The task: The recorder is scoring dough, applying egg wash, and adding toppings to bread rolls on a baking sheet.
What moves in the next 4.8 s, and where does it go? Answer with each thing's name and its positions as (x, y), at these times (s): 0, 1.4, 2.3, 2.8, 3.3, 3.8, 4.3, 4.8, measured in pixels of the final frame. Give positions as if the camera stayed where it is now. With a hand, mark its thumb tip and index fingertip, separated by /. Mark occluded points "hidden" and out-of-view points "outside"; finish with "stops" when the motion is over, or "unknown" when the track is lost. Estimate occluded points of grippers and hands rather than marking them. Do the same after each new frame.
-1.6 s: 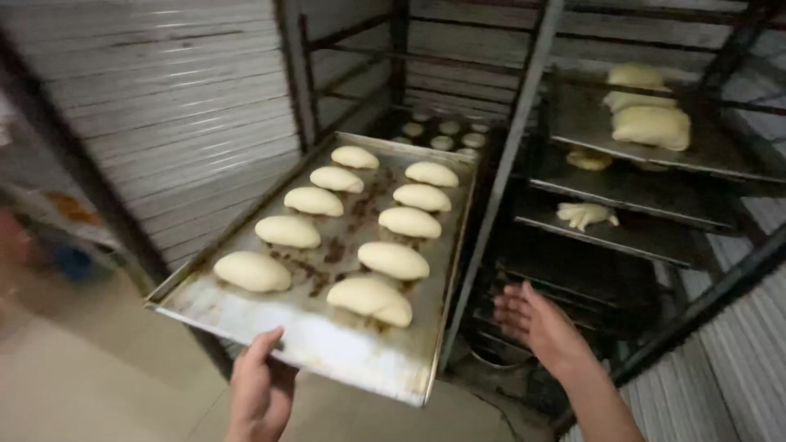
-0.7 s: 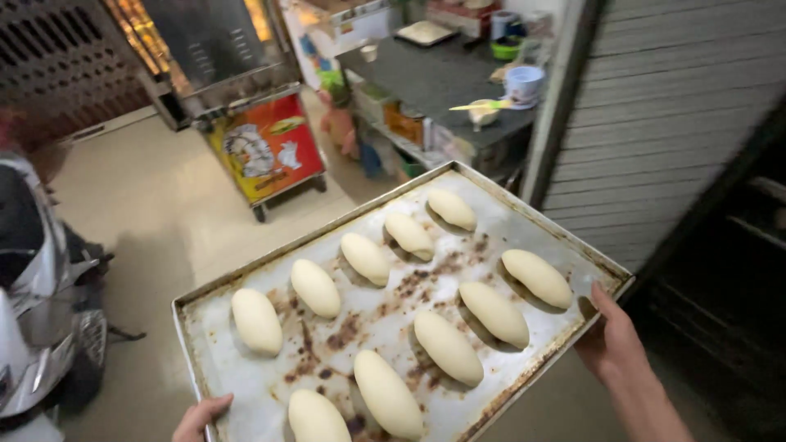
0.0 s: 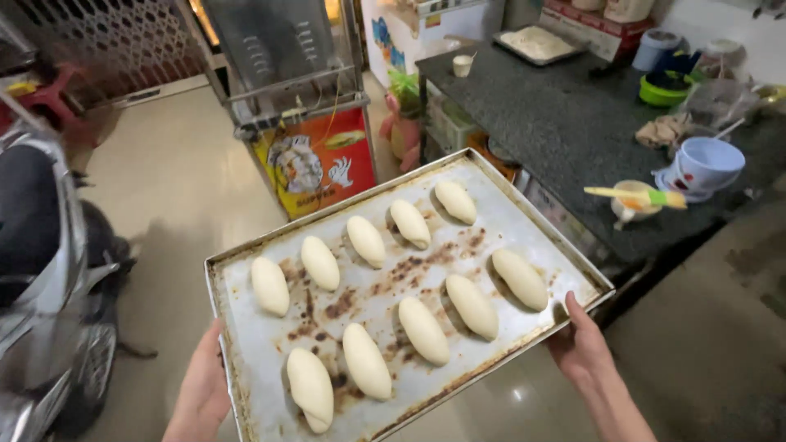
metal baking tray with dough rolls: (388, 289) (530, 149) (532, 109) stops
small razor blade: hidden (429, 108) (429, 108) (429, 108) (439, 107) (527, 40) (552, 46) (501, 49)
left hand: (218, 325)/(251, 324) (435, 130)/(427, 150) (452, 129)/(451, 125) (418, 161)/(413, 171) (426, 155)/(428, 159) (512, 110)/(512, 112) (530, 122)/(529, 125) (483, 106)/(479, 111)
right hand: (570, 296)/(552, 297) (612, 280)/(585, 291) (603, 244)/(592, 271) (554, 135)/(545, 152) (547, 139)/(538, 156) (530, 115)/(525, 124) (545, 125)/(543, 130) (550, 131)/(548, 137)

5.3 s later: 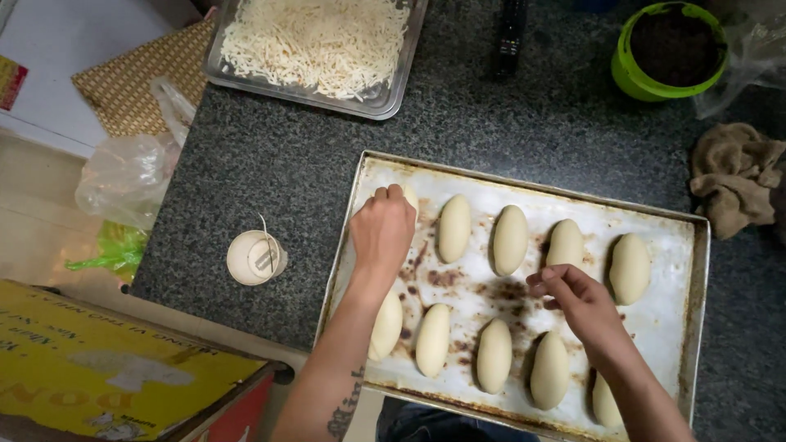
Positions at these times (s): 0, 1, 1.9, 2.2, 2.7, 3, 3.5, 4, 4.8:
small razor blade: hidden hidden (489, 275) (506, 278) (535, 284) (554, 288) hidden hidden hidden
left hand: (397, 204)/(394, 203) (436, 236)/(428, 233) (450, 280)/(450, 284) (482, 235)/(478, 237) (477, 261)/(476, 259) (494, 279)/(486, 281) (524, 226)/(521, 227) (535, 297)/(519, 298) (588, 239)/(579, 235)
right hand: (550, 273)/(534, 283) (555, 286)/(541, 293) (579, 303)/(563, 311) (590, 310)/(575, 315) (603, 314)/(584, 320) (608, 318)/(589, 322) (632, 325)/(610, 328) (679, 319)/(670, 323) (664, 311)/(676, 303)

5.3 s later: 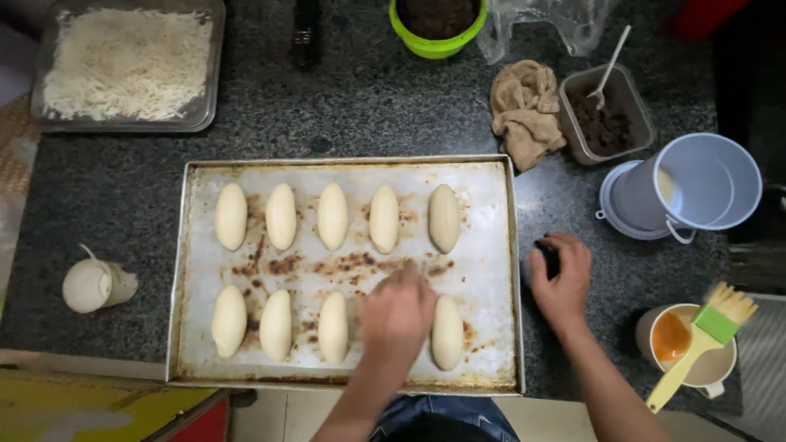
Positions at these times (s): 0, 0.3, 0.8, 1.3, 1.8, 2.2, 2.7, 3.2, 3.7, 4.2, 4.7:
small razor blade: hidden (247, 367) hidden hidden hidden hidden hidden (212, 412) hidden hidden hidden
left hand: (420, 285)/(408, 261) (307, 336)/(301, 346) (230, 344)/(226, 351) (256, 315)/(248, 315) (261, 376)/(256, 381) (290, 332)/(286, 332) (304, 345)/(300, 341) (308, 361)/(305, 363) (334, 317)/(330, 315) (339, 393)/(333, 396) (376, 338)/(373, 338)
right hand: (536, 256)/(543, 244) (530, 248)/(531, 237) (396, 280)/(388, 276) (405, 287)/(398, 285) (408, 290)/(402, 286) (410, 295)/(403, 292) (418, 297)/(411, 294) (426, 303)/(417, 300) (463, 311)/(453, 307) (463, 316)/(456, 309) (496, 331)/(484, 327)

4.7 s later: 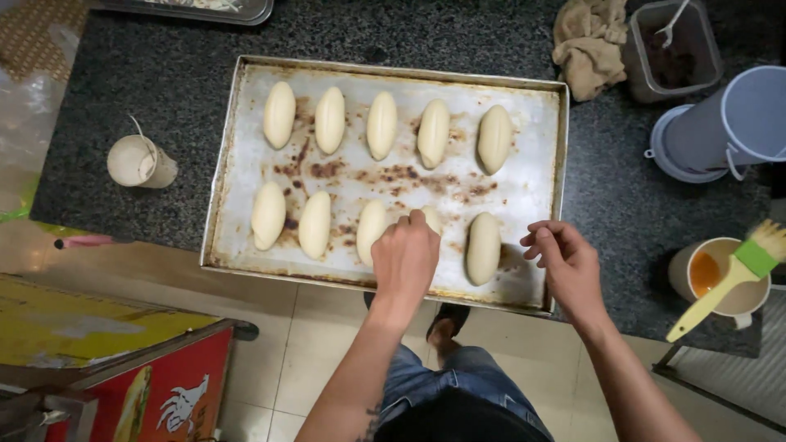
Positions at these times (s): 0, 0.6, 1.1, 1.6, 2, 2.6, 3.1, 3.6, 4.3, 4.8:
small razor blade: hidden hidden hidden hidden (391, 291) (148, 190) (138, 164) stops
yellow and green pastry brush: (732, 279) (732, 279) (732, 279) (732, 279) (732, 279) (732, 279) (732, 279) (732, 279) (747, 244) (785, 231)
beige cup of egg wash: (718, 277) (718, 277) (718, 277) (718, 277) (718, 277) (718, 277) (718, 277) (718, 277) (718, 277) (721, 237)
left hand: (421, 231)/(418, 232) (433, 301)/(428, 300) (469, 242)/(461, 242) (451, 308)/(448, 310) (388, 294)/(379, 297) (171, 206)/(175, 201) (186, 199)/(194, 195) (220, 167)/(219, 153) (716, 244)/(737, 247) (758, 224)/(781, 219)
right hand: (544, 232)/(530, 230) (557, 237)/(546, 234) (565, 241)/(553, 240) (565, 242)/(551, 237) (525, 229)/(514, 223) (448, 160)/(440, 157) (417, 149)/(412, 148) (500, 167)/(494, 158) (703, 261)/(709, 260) (685, 261)/(661, 267)

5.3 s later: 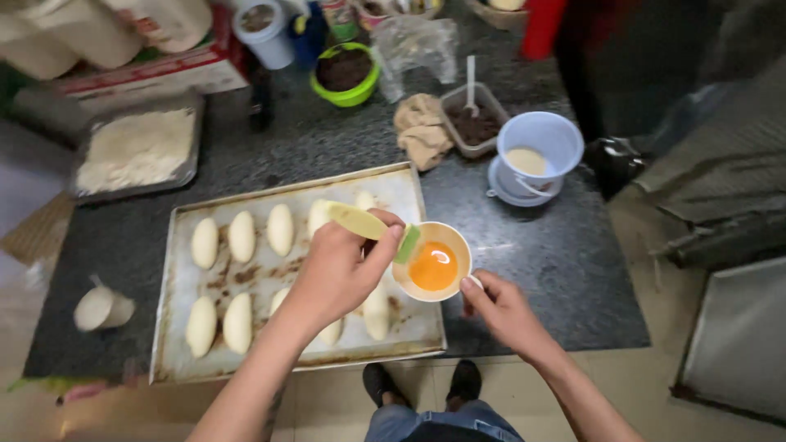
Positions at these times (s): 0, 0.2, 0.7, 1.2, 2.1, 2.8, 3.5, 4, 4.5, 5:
yellow and green pastry brush: (375, 230) (339, 244) (289, 277) (155, 225) (246, 248) (224, 277) (236, 307) (207, 221) (217, 230) (216, 208)
beige cup of egg wash: (431, 260) (373, 270) (304, 282) (259, 243) (268, 230) (273, 233) (278, 233) (227, 240) (201, 243) (259, 240)
left hand: (395, 234)/(403, 234) (332, 246)/(334, 257) (255, 270)/(249, 270) (123, 216)/(132, 212) (196, 234)/(203, 235) (177, 270)/(189, 272) (191, 292)/(194, 293) (133, 203)/(146, 207) (154, 210)/(155, 215) (175, 207)/(176, 209)
right hand: (464, 281)/(465, 305) (404, 288)/(411, 311) (336, 299)/(345, 318) (286, 258)/(289, 278) (288, 249)/(282, 270) (292, 251)/(286, 271) (296, 255)/(291, 275) (250, 259)/(249, 276) (219, 261)/(225, 282) (278, 261)/(277, 279)

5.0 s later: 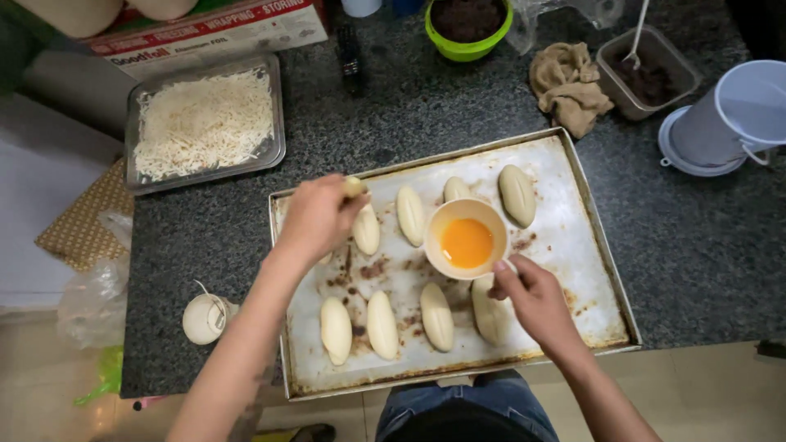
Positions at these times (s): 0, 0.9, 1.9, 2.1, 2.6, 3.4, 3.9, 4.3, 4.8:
yellow and green pastry brush: (352, 192) (386, 299) (388, 232) (392, 298) (409, 213) (350, 183) (414, 245) (415, 224) (358, 215)
beige cup of egg wash: (465, 238) (484, 236) (486, 239) (485, 237) (440, 248) (459, 247) (518, 241) (505, 244) (508, 244)
left hand: (364, 202)/(357, 202) (383, 302)/(387, 302) (384, 234)/(383, 235) (383, 293)/(384, 297) (426, 217)/(418, 229) (370, 179)/(374, 188) (413, 239)/(411, 246) (406, 217)/(407, 218) (374, 215)/(377, 215)
right hand: (497, 265)/(492, 285) (515, 260)/(507, 287) (516, 262)/(511, 288) (513, 262)/(507, 288) (469, 269)/(470, 291) (492, 275)/(489, 293) (551, 271)/(539, 296) (538, 272)/(529, 298) (541, 272)/(530, 299)

